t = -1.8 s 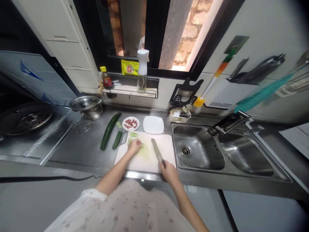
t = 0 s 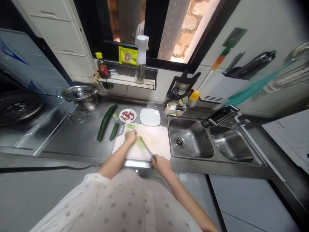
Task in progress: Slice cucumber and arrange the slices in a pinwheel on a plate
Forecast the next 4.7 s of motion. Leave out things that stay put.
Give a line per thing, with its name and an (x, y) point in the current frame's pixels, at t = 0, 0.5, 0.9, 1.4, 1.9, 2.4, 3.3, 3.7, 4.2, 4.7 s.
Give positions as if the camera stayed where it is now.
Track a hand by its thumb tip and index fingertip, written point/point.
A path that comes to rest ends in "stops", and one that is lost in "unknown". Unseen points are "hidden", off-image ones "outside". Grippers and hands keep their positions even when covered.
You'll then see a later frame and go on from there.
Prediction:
right hand: (153, 159)/(154, 159) (154, 159)/(155, 159) (153, 157)/(154, 158) (153, 158)/(154, 159) (152, 156)/(154, 158) (154, 154)/(154, 155) (155, 151)/(155, 151) (154, 152)/(154, 153) (156, 156)/(156, 157) (156, 156)/(156, 158)

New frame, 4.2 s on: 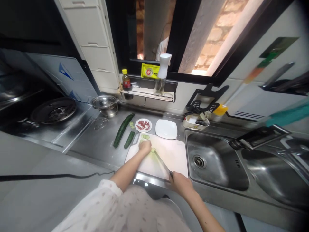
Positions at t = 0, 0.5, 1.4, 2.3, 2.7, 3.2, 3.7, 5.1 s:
kitchen knife with black handle: (164, 164) (163, 165) (164, 167) (174, 160) stops
cucumber slice: (153, 150) (153, 151) (153, 150) (154, 151) (145, 149) (141, 146) hidden hidden
left hand: (150, 148)/(150, 146) (150, 148)/(150, 146) (150, 147)/(150, 147) (151, 149)/(152, 149) (144, 148)/(144, 147) (138, 145)/(139, 145) (143, 141)/(143, 139) (151, 147)/(154, 147)
right hand: (171, 175)/(171, 177) (170, 176)/(171, 178) (170, 179)/(170, 180) (176, 172)/(177, 175) stops

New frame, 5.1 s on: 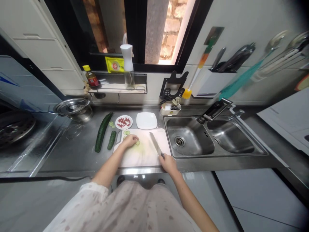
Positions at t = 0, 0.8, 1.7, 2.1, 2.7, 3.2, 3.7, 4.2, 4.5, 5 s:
kitchen knife with black handle: (156, 145) (149, 154) (147, 154) stops
right hand: (161, 156)/(162, 158) (156, 164)/(158, 164) (153, 165)/(155, 165) (152, 165)/(154, 166) (152, 163)/(153, 163) stops

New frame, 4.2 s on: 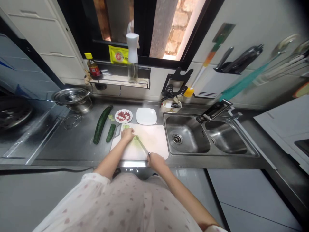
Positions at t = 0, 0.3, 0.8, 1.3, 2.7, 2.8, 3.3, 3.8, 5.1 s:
kitchen knife with black handle: (144, 147) (144, 146) (144, 147) (146, 150) (146, 151) (147, 153) (154, 144) (157, 141) (158, 141)
cucumber slice: (136, 137) (136, 138) (136, 138) (136, 138) (137, 137) (137, 138) (137, 137) (137, 137) (125, 134)
left hand: (134, 135)/(133, 132) (134, 135)/(133, 132) (134, 135)/(133, 132) (134, 135)/(133, 132) (134, 136)/(135, 136) (135, 136)/(135, 136) (135, 136)/(135, 136) (135, 136)/(135, 136) (121, 138)/(121, 137)
right hand: (149, 156)/(150, 157) (149, 156)/(150, 157) (149, 156)/(150, 157) (152, 161)/(153, 162) (153, 162)/(154, 163) (153, 164)/(155, 164) (156, 154)/(158, 157) (158, 150)/(160, 153) (160, 151)/(161, 153)

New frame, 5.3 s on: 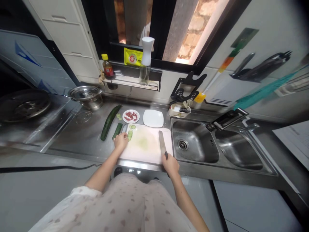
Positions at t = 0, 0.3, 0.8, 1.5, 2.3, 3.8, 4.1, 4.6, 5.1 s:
kitchen knife with black handle: (163, 144) (162, 144) (162, 144) (163, 144) (149, 147) stops
cucumber slice: (133, 127) (133, 127) (134, 127) (138, 130) (140, 135) stops
left hand: (128, 137)/(127, 135) (131, 131)/(131, 129) (133, 128)/(132, 127) (136, 129)/(136, 128) (138, 133)/(138, 132) stops
right hand: (164, 155)/(166, 157) (164, 155)/(165, 157) (164, 155)/(165, 157) (164, 154)/(165, 157) (153, 157)/(155, 159) (152, 154)/(153, 156) stops

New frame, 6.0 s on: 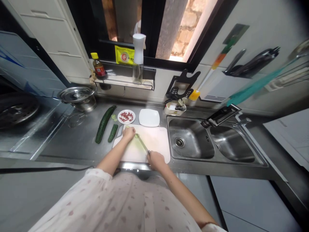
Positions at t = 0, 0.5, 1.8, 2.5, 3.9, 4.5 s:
kitchen knife with black handle: (144, 145) (145, 144) (152, 147) (152, 147) (154, 147) (149, 149)
cucumber slice: (137, 136) (137, 136) (138, 139) (125, 142) hidden hidden
cucumber slice: hidden hidden (127, 128) (127, 128) (137, 134) (139, 139)
left hand: (135, 133)/(134, 132) (135, 133)/(135, 132) (137, 139)/(136, 139) (123, 141)/(123, 141) (135, 133)/(135, 132) (136, 136)/(136, 135)
right hand: (149, 154)/(150, 156) (150, 153)/(151, 153) (155, 157)/(157, 159) (156, 157)/(157, 159) (157, 157)/(159, 160) (154, 160)/(155, 160)

